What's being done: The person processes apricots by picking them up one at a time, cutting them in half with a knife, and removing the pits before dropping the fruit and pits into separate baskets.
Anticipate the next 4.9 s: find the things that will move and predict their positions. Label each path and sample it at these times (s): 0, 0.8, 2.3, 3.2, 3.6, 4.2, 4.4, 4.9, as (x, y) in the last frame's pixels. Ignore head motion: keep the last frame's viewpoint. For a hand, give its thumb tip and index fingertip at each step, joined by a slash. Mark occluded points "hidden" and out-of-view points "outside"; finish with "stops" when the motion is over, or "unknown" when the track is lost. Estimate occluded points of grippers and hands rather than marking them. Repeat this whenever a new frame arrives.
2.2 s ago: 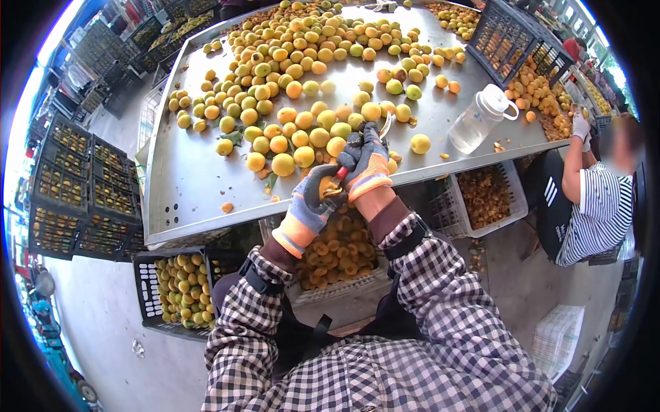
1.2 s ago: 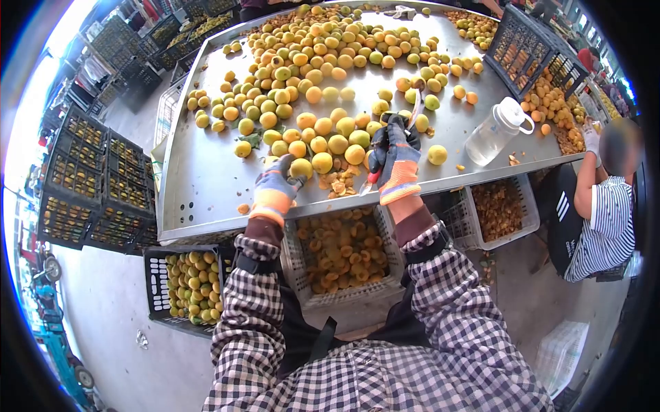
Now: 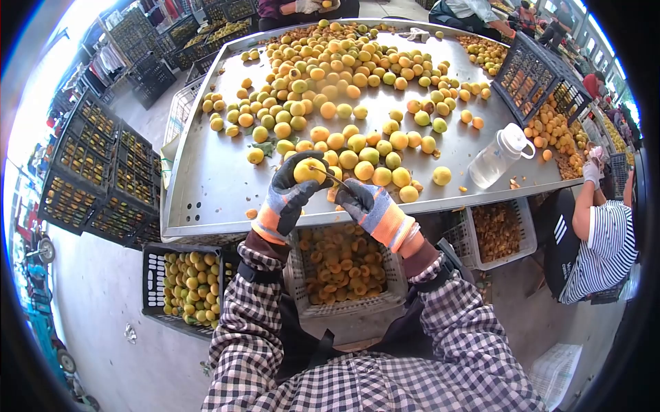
yellow apricot: (309, 172) (313, 181) (323, 182) (322, 188) (327, 185) (327, 180) stops
left hand: (314, 182)/(317, 155) (323, 196)/(320, 162) (328, 191)/(328, 168) (337, 199)/(333, 169) (337, 198)/(335, 171) (330, 182)/(340, 179) (323, 178)/(340, 186) (326, 177)/(334, 179)
right hand: (342, 203)/(340, 194) (345, 207)/(346, 192) (335, 218)/(335, 197) (333, 221)/(330, 206) (334, 217)/(330, 198) (335, 222)/(327, 209) (328, 220)/(322, 207) (339, 205)/(343, 179)

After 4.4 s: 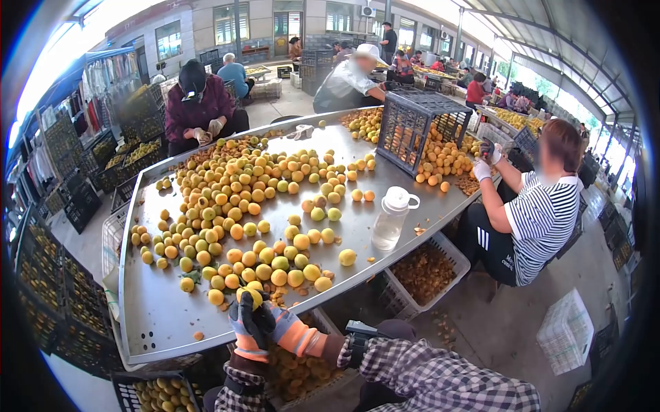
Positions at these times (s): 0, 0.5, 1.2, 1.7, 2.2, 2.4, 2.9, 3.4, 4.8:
yellow apricot: (250, 298) (251, 293) (253, 297) (253, 300) (256, 304) (255, 299) (257, 298) (258, 293) (207, 293)
left hand: (241, 295)/(257, 297) (245, 293)/(253, 292) (258, 295)/(255, 287) (260, 300)/(256, 290) (256, 304)/(256, 290) (250, 301)/(251, 283) (263, 305)/(244, 275) (263, 300)/(258, 288) (203, 294)/(209, 283)
right hand: (260, 326)/(252, 317) (264, 312)/(260, 290) (265, 317)/(257, 299) (259, 316)/(250, 293) (261, 325)/(252, 288) (261, 319)/(251, 287) (260, 313)/(253, 286) (268, 304)/(261, 278) (279, 335)/(259, 315)

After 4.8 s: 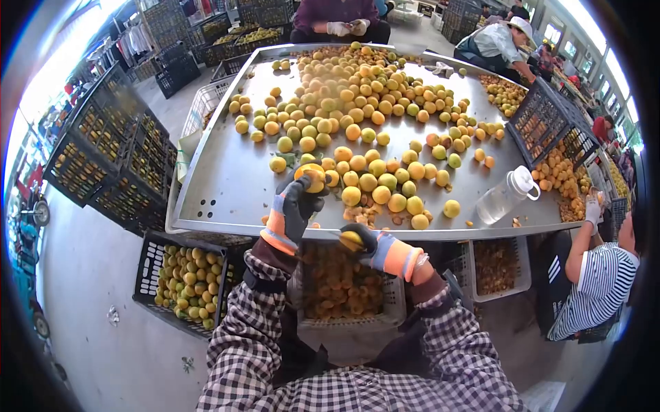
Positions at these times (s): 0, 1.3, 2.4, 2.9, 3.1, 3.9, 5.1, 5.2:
curved knife with red handle: (335, 234) (350, 204) (457, 184) (440, 169) (423, 169) (405, 154) (400, 165) (390, 174)
yellow apricot: (310, 178) (346, 191) (370, 216) (370, 216) hidden hidden hidden hidden
yellow-orange apricot: (331, 178) (331, 178) (331, 178) (331, 178) (331, 178) (343, 190) (337, 190) (338, 193)
left hand: (307, 178)/(317, 169) (339, 196)/(337, 177) (377, 225)/(379, 205) (383, 222)/(381, 206) (370, 215)/(370, 205) (354, 196)/(362, 199) (332, 187)/(343, 181) (334, 188)/(344, 181)
right hand: (357, 254)/(349, 224) (339, 204)/(347, 197) (446, 168)/(432, 164) (425, 170)/(411, 172) (397, 176)/(396, 174) (384, 164)/(376, 173) (386, 176)/(386, 176) (377, 187)/(377, 187)

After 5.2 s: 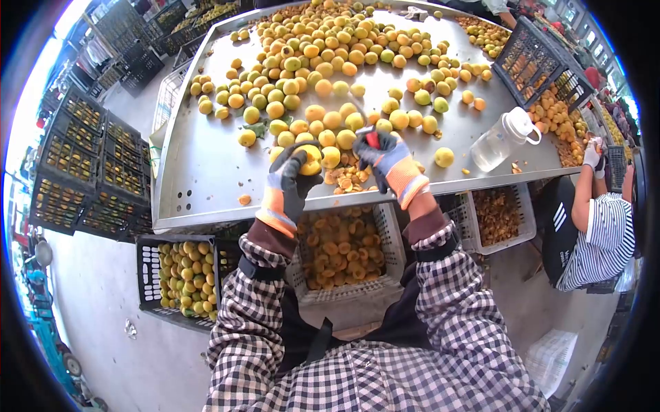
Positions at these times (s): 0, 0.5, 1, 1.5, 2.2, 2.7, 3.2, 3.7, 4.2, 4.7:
curved knife with red handle: (368, 128) (352, 152) (362, 144) (377, 129) (358, 137) (342, 141) (330, 160) (326, 169) (329, 169) (329, 176)
yellow-orange apricot: (307, 160) (333, 157) (325, 165) (310, 161) (340, 153) (305, 155) (300, 156) (304, 160) (312, 156) (309, 163)
left hand: (304, 155)/(315, 144) (334, 163)/(331, 147) (326, 171)/(326, 157) (318, 164)/(314, 153) (346, 164)/(342, 140) (323, 169)/(310, 135) (319, 177)/(307, 139) (320, 173)/(313, 140) (313, 162)/(316, 143) (320, 176)/(315, 145)
right hand: (355, 144)/(356, 144) (343, 162)/(352, 156) (351, 151)/(357, 149) (366, 143)/(374, 137) (353, 151)/(353, 138) (354, 164)/(346, 146) (346, 185)/(339, 164) (337, 193)/(330, 178) (331, 197)/(329, 176) (337, 202)/(325, 179)

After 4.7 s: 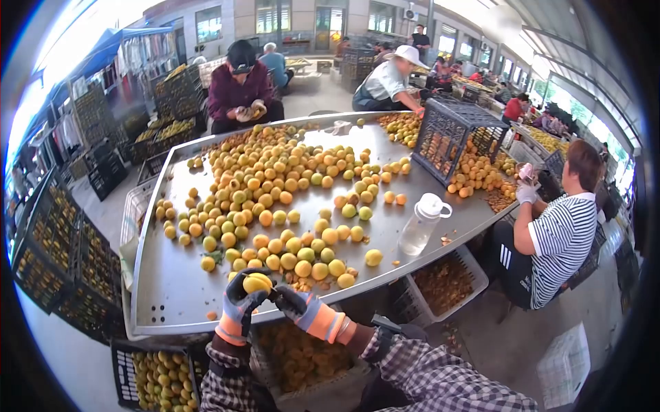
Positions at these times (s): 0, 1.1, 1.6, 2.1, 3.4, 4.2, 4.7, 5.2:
curved knife with red handle: (274, 291) (276, 289) hidden hidden hidden hidden hidden (275, 273)
yellow-orange apricot: (257, 284) (262, 282) (267, 280) (265, 281) (272, 285) (277, 287) (277, 287) (264, 285)
left hand: (265, 292)/(260, 270) (267, 287)/(266, 270) (260, 277)/(276, 274) (257, 278)/(275, 281) (283, 294)/(273, 274) (282, 293)/(279, 278) (279, 293)/(273, 275) (264, 285)/(258, 260)
right hand: (284, 310)/(272, 294) (284, 308)/(275, 296) (280, 307)/(274, 290) (276, 307)/(275, 288) (281, 304)/(280, 276) (281, 308)/(275, 274) (283, 304)/(276, 276) (296, 299)/(284, 277)

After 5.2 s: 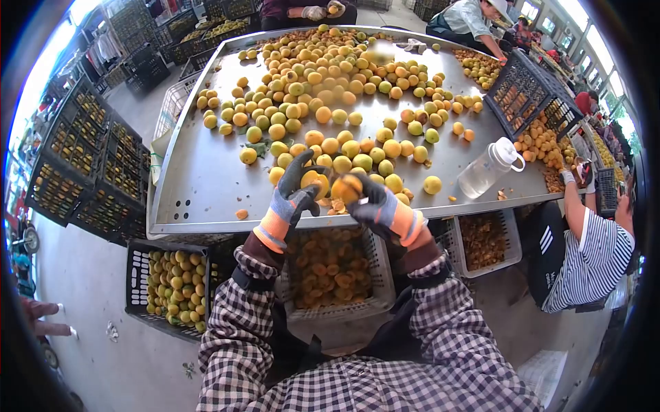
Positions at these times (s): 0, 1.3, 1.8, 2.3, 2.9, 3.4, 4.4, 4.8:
curved knife with red handle: (332, 173) (418, 161) (405, 151) (398, 155) (417, 134) (396, 136) (323, 185) (322, 189)
yellow-orange apricot: (316, 185) (343, 208) (344, 209) (345, 203) (318, 181) hidden hidden hidden
yellow-green apricot: (277, 176) (277, 176) (277, 176) (277, 176) (277, 176) (277, 173) (296, 174) (298, 177)
left hand: (316, 185)/(314, 154) (355, 217)/(355, 197) (355, 216)/(353, 198) (356, 210)/(352, 193) (333, 190)/(321, 175) (289, 182)/(277, 171) (313, 190)/(298, 153) (318, 195)/(303, 163)
right hand: (351, 209)/(341, 180) (397, 155)/(388, 147) (390, 148)/(380, 142) (386, 146)/(377, 152) (406, 128)/(398, 124) (381, 136)/(375, 132) (323, 206)/(324, 194) (323, 210)/(324, 200)

